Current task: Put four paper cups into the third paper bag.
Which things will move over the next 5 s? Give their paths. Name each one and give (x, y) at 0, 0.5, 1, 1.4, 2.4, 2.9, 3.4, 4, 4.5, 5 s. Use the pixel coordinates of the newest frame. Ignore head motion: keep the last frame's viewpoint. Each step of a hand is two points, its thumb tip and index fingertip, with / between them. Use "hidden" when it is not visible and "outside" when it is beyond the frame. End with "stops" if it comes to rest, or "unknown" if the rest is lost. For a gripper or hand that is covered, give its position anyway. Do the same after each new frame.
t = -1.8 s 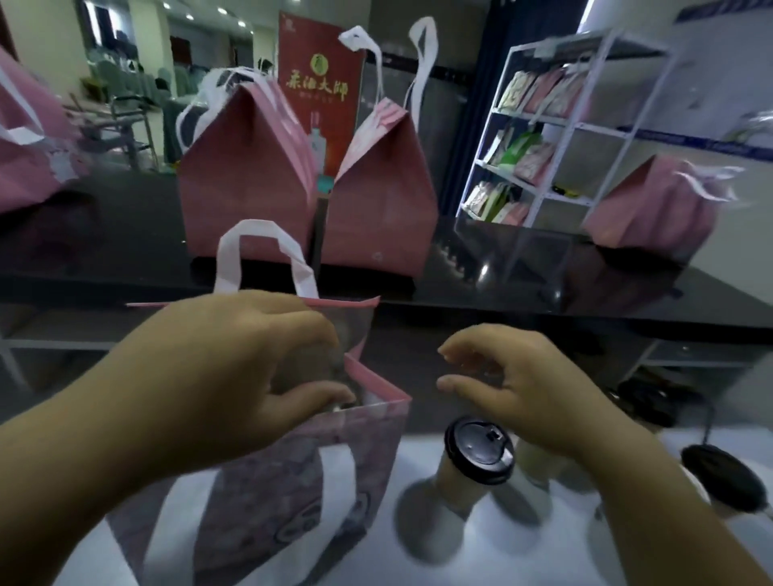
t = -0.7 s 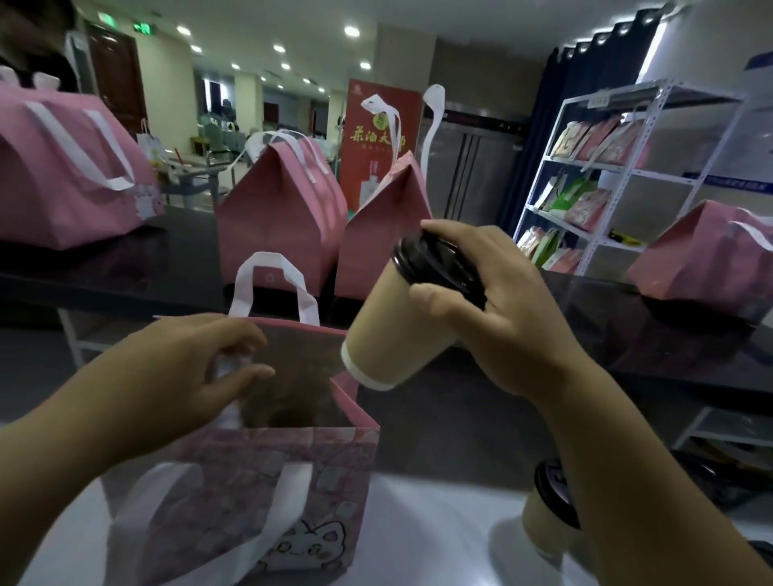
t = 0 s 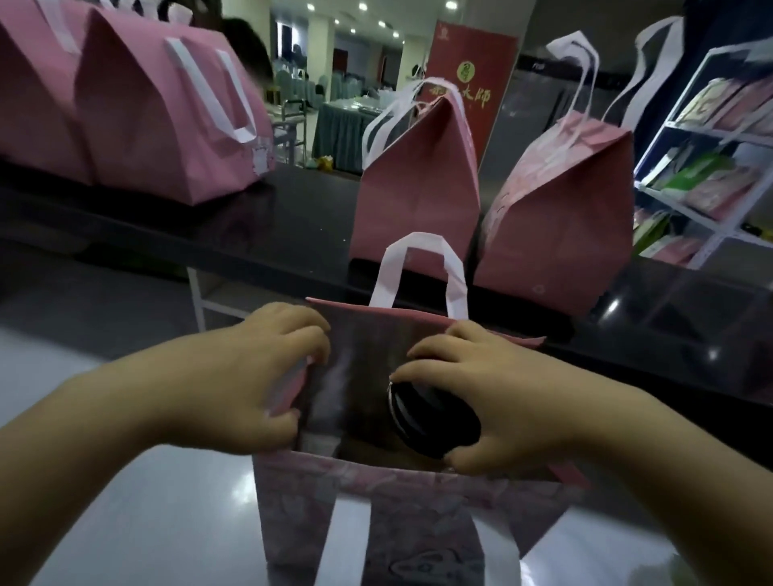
brown paper cup with black lid: (432, 420) (359, 457) (355, 479) hidden hidden hidden (357, 448) (357, 448) (357, 448) hidden
brown paper cup with black lid: outside outside outside outside (708, 560) (742, 387) (445, 405) (434, 479) (434, 487) hidden
right hand: (437, 453)/(381, 366) (377, 477)/(332, 402) (376, 480)/(318, 433) (396, 422)/(362, 381) (724, 568)/(706, 493) outside (435, 422)/(406, 323) (442, 495)/(403, 420) (444, 499)/(401, 416) (424, 452)/(411, 395)

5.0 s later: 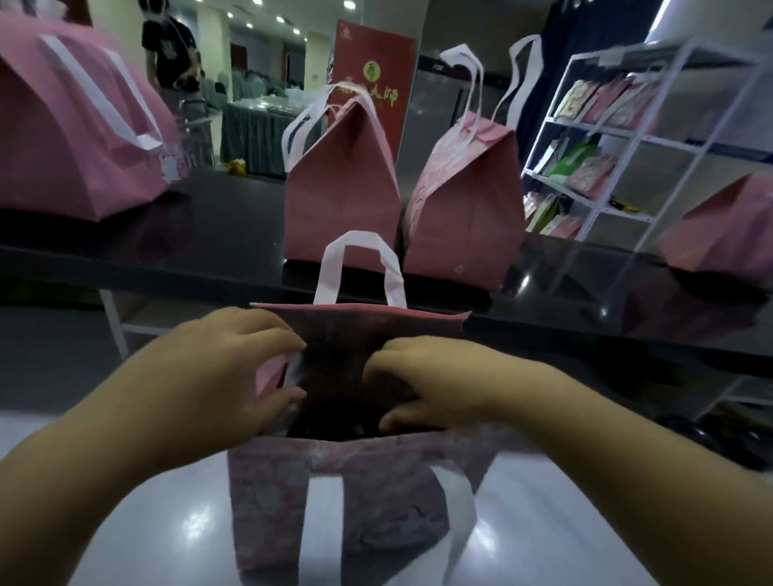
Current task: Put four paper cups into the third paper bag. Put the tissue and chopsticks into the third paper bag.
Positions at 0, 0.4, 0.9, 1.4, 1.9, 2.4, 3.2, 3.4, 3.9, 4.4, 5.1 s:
wrapped black chopsticks: hidden hidden outside outside outside outside outside outside outside (753, 464) outside
left hand: (305, 409)/(313, 354) (641, 477)/(591, 417) outside outside outside outside outside outside outside outside outside
right hand: (379, 422)/(361, 376) (684, 464)/(648, 387) outside outside outside outside outside outside outside outside/(765, 453) outside

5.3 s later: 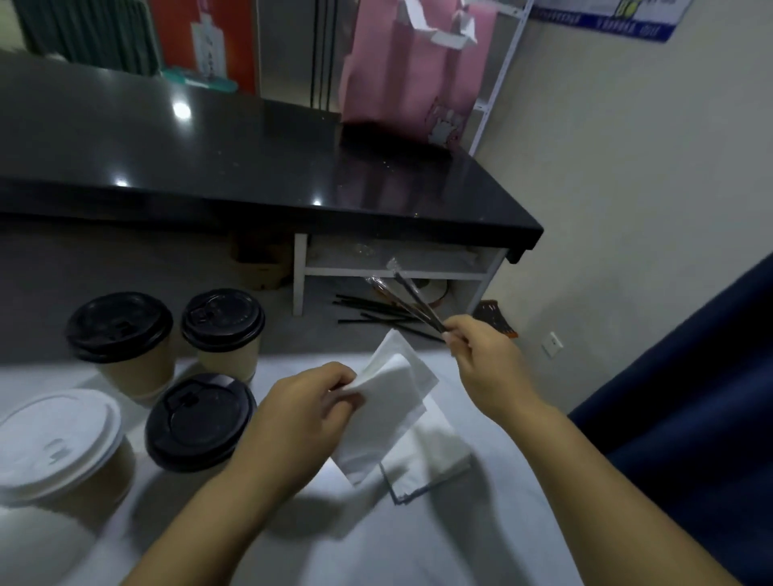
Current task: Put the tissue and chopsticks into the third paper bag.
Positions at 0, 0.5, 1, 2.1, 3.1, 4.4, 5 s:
white tissue: (380, 405) (137, 542) hidden hidden outside hidden hidden
wrapped black chopsticks: (413, 302) (326, 376) outside outside hidden hidden hidden
left hand: (354, 395)/(356, 397) (56, 548)/(51, 560) unknown
right hand: (448, 330)/(441, 328) (380, 425)/(358, 437) outside outside outside outside outside

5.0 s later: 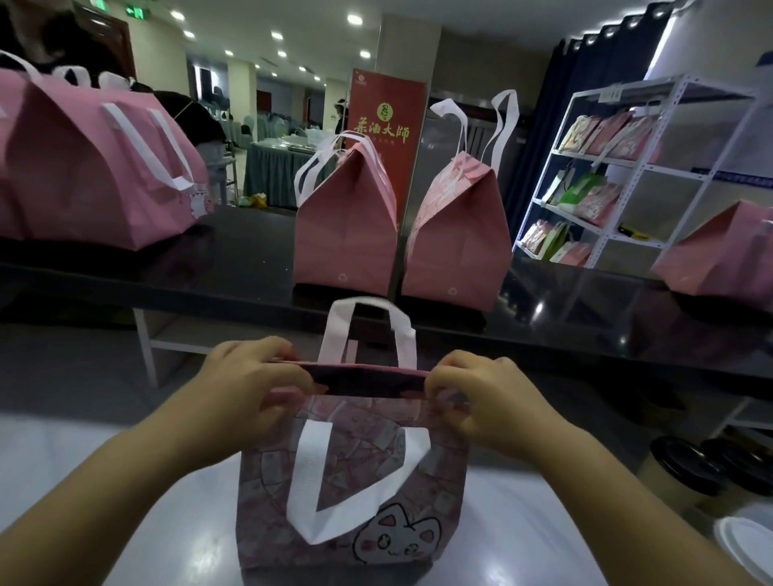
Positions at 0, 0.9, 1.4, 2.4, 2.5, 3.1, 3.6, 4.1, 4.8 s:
pink paper bag with cat print and white handles: (353, 471) (352, 477) (351, 479) (384, 484) (406, 472) (713, 336) (737, 307) (616, 277) (580, 263)
left hand: (305, 399)/(325, 391) (306, 429)/(314, 402) (342, 409)/(326, 398) (310, 397)/(337, 389) (322, 381)/(358, 370) (620, 278)/(620, 256) (707, 283)/(690, 278) (587, 295)/(580, 263) (561, 258)/(540, 246)
right hand: (434, 405)/(422, 397) (419, 418)/(417, 403) (372, 405)/(383, 389) (486, 418)/(475, 413) (510, 410)/(501, 403) outside outside (648, 274)/(655, 249) (602, 275)/(609, 260)

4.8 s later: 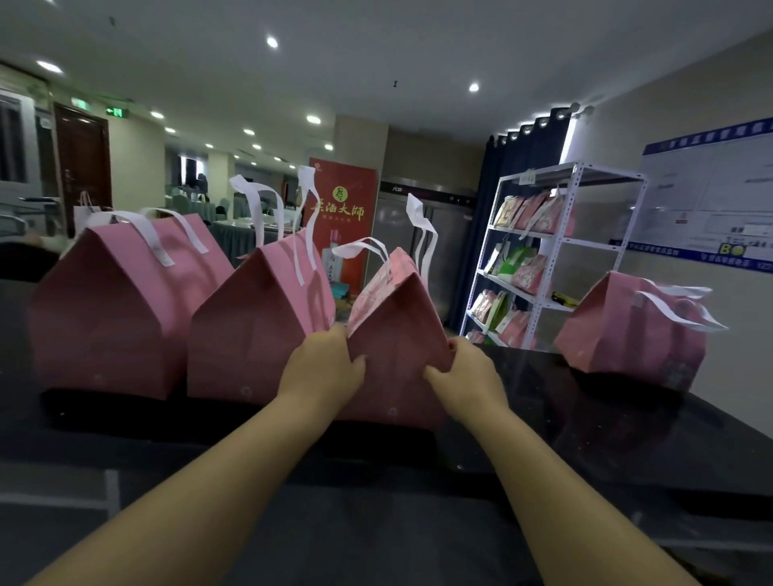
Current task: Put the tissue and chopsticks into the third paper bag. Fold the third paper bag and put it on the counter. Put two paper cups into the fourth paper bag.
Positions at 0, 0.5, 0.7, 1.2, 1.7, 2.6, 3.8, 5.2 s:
left hand: (364, 347)/(346, 332) (154, 370)/(133, 355) outside unknown
right hand: (424, 364)/(439, 343) (269, 340)/(285, 326) (20, 410)/(56, 390) outside outside outside outside outside

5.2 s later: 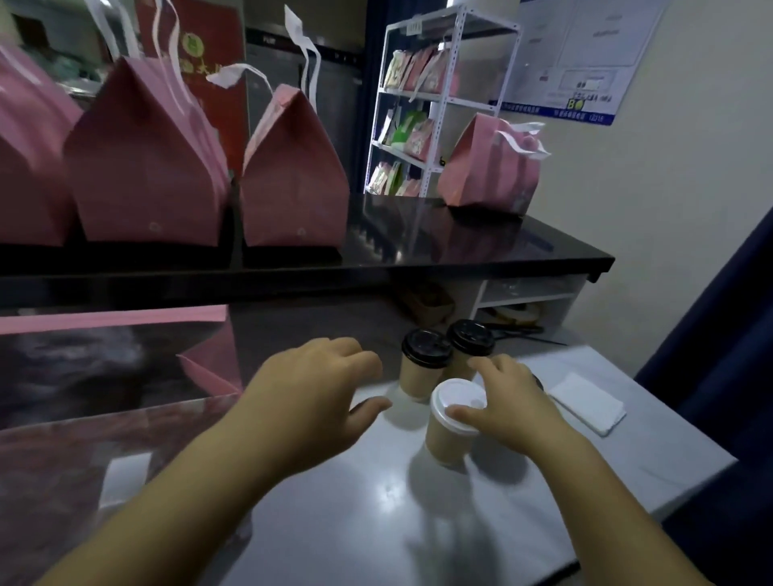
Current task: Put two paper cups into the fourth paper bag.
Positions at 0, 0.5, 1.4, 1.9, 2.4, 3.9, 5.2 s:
brown paper cup with white lid: (455, 420) (455, 389) outside (1, 414) outside hidden hidden
brown paper cup with black lid: (424, 364) (424, 364) (424, 364) (424, 364) (424, 364) (424, 364) (331, 261)
left hand: (400, 395)/(389, 364) (399, 401)/(386, 380) outside outside outside (179, 335)/(203, 319) (242, 320)/(244, 312)
right hand: (448, 405)/(469, 360) (445, 379)/(449, 342) outside/(19, 271) (74, 454)/outside (32, 462)/outside (296, 334)/(290, 311) (343, 249)/(336, 203)

